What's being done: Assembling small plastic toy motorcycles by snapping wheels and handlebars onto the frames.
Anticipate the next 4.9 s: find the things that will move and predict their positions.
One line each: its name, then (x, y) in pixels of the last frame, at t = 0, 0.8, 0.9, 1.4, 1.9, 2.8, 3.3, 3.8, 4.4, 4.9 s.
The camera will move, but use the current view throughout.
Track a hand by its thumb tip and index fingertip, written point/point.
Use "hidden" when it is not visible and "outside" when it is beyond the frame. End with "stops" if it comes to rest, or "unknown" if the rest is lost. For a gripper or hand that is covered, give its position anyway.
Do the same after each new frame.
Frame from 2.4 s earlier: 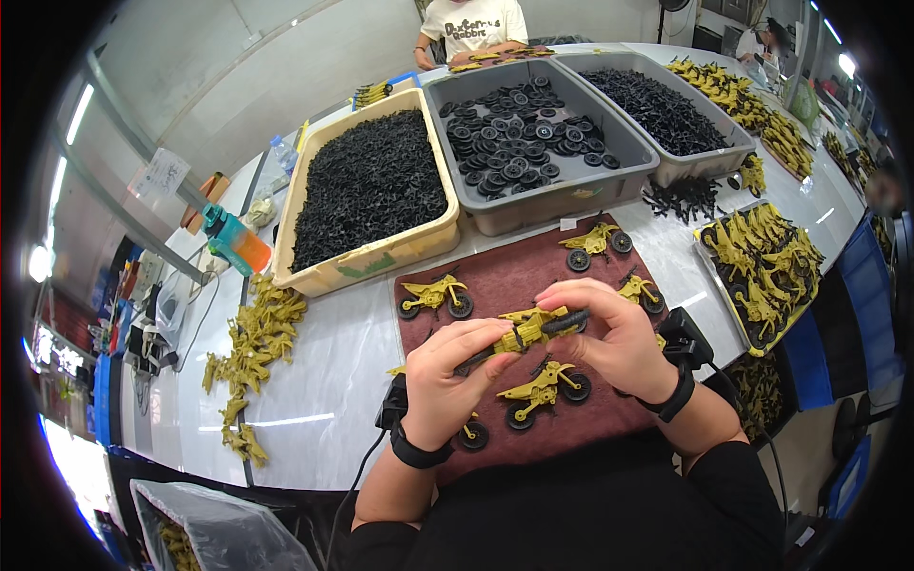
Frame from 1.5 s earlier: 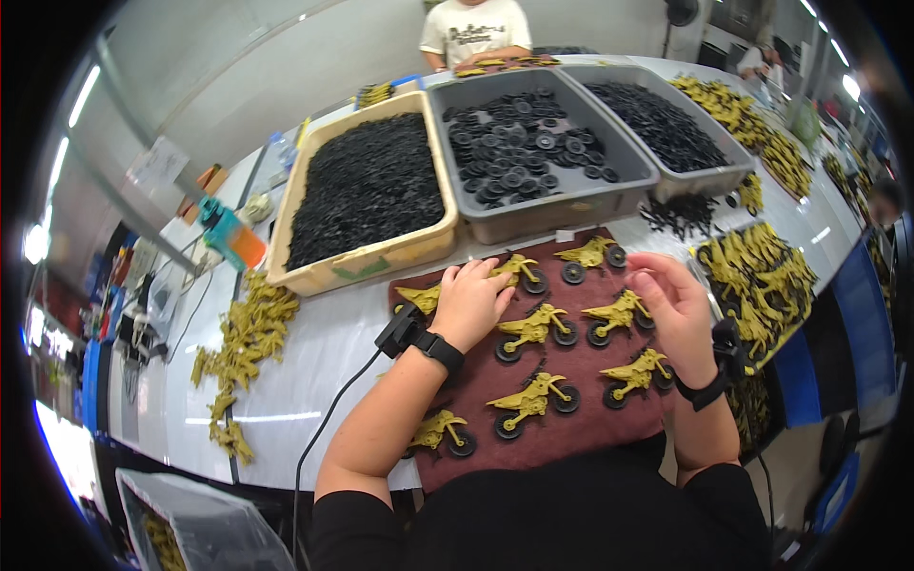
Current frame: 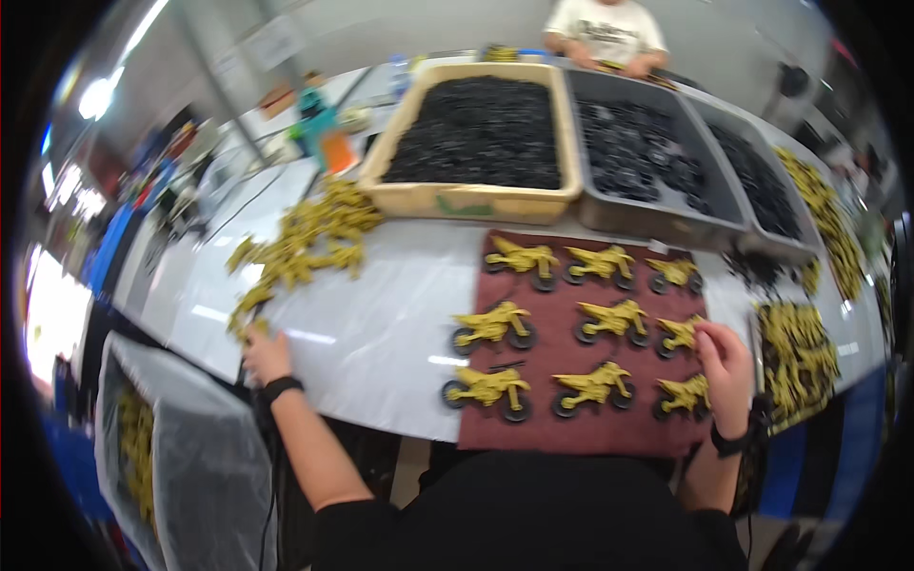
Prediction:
yellow motorcycle frame half: hidden hidden hidden hidden hidden hidden hidden (367, 187) (692, 289) (683, 271)
yellow motorcycle frame half: (256, 328) (295, 303) (292, 314) (303, 322) (293, 325) stops
left hand: (280, 335)/(250, 325) (292, 315)/(275, 301) (305, 323)/(287, 305) (335, 328)/(307, 307) (383, 229)/(369, 205) (338, 235)/(352, 227) (331, 229)/(336, 210) (366, 191)/(375, 186) (663, 313)/(686, 276) (677, 286)/(679, 265)
right hand: (702, 338)/(698, 332) (735, 344)/(734, 337) (730, 342)/(728, 337) (726, 335)/(722, 334) (726, 326)/(723, 323) (729, 330)/(726, 330) (720, 332)/(716, 330) (714, 332)/(709, 328) (709, 296)/(701, 287) (691, 267)/(693, 264)

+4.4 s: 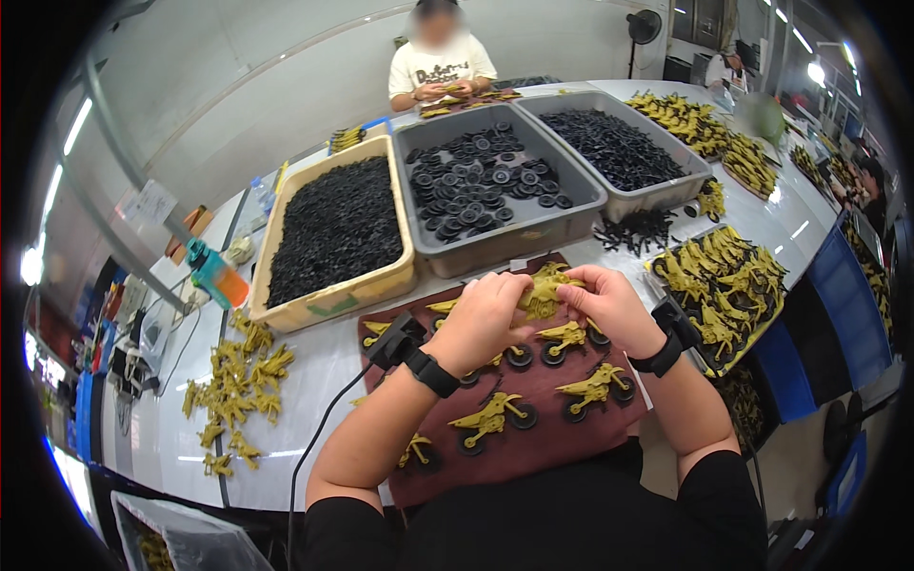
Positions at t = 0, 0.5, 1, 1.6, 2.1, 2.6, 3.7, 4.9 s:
yellow toy motorcycle: (553, 277) (552, 279) (543, 282) (543, 285) (546, 283) (546, 284) (537, 287) (558, 299)
yellow motorcycle frame half: (541, 294) (552, 272) (543, 277) (542, 280) (544, 279) (545, 280) (537, 282) (558, 301)
left hand: (524, 328)/(528, 285) (549, 290)/(544, 269) (538, 296)/(531, 276) (538, 302)/(524, 289) (538, 303)/(522, 292) (539, 303)/(527, 289) (533, 306)/(516, 297) (554, 320)/(551, 317)
right hand: (558, 294)/(552, 287) (557, 265)/(563, 259) (550, 275)/(557, 264) (551, 275)/(556, 266) (568, 267)/(567, 264) (559, 272)/(561, 266) (549, 283)/(553, 270) (563, 319)/(552, 286)

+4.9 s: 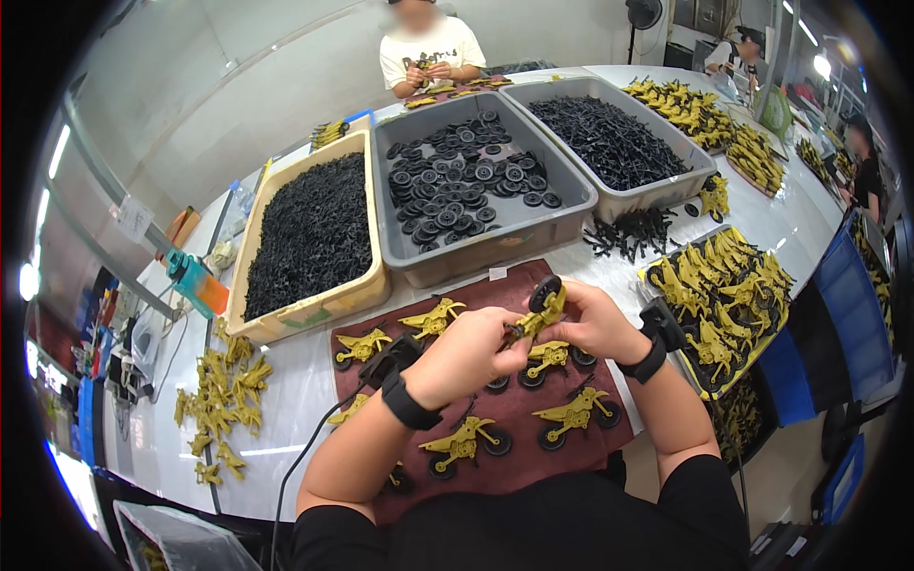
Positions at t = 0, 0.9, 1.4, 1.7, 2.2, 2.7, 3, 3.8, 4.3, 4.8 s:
yellow toy motorcycle: (534, 320) (554, 423) (534, 360) (535, 384) (531, 414) (529, 420) (525, 414) (524, 427) (527, 421) (535, 434)
yellow motorcycle frame half: (534, 323) (551, 422) (531, 356) (532, 384) (528, 419) (526, 424) (522, 416) (524, 424) (527, 421) (535, 434)
left hand: (527, 346)/(526, 340) (524, 450)/(534, 419) (495, 400)/(509, 370) (505, 419)/(481, 360) (516, 441)/(508, 406) (516, 439)/(511, 409) (507, 433)/(503, 406) (512, 441)/(503, 416) (498, 441)/(501, 427) (504, 452)/(499, 424)
right hand: (540, 341)/(528, 305) (540, 450)/(545, 405) (530, 406)/(519, 365) (537, 405)/(535, 376) (535, 434)/(533, 392) (540, 428)/(547, 393) (537, 426)/(544, 388) (533, 439)/(543, 415) (553, 446)/(568, 440) (541, 445)/(566, 410)

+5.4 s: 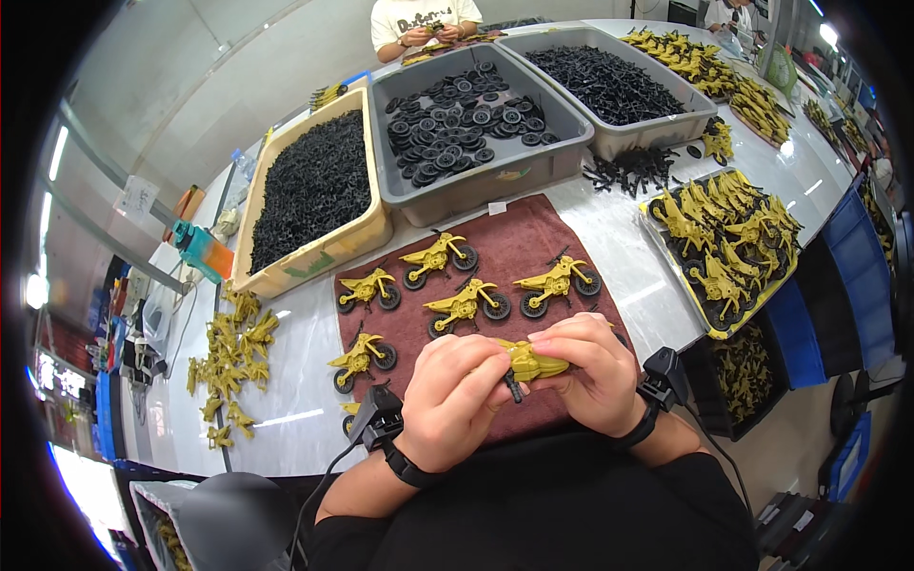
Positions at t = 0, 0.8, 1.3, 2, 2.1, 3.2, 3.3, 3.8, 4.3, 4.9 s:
yellow toy motorcycle: (526, 363) (529, 373) (524, 358) (509, 355) (502, 347) (524, 370) (529, 370) (521, 344) (560, 276) (560, 278)
yellow motorcycle frame half: (526, 363) (529, 373) (524, 358) (509, 355) (502, 347) (525, 373) (529, 373) (521, 344) (560, 276) (560, 278)
left hand: (512, 384)/(507, 355) (516, 375)/(517, 360) (507, 363)/(510, 343) (483, 365)/(494, 360) (467, 344)/(496, 359) (511, 396)/(508, 361) (513, 393)/(510, 363) (501, 375)/(506, 359) (468, 371)/(482, 343) (459, 377)/(474, 364)
right hand: (527, 386)/(537, 348) (523, 379)/(533, 359) (530, 360)/(530, 347) (567, 310)/(534, 319) (583, 319)/(537, 307) (533, 394)/(533, 344) (535, 392)/(538, 343) (560, 324)/(542, 286) (567, 276)/(560, 252) (556, 304)/(560, 259)

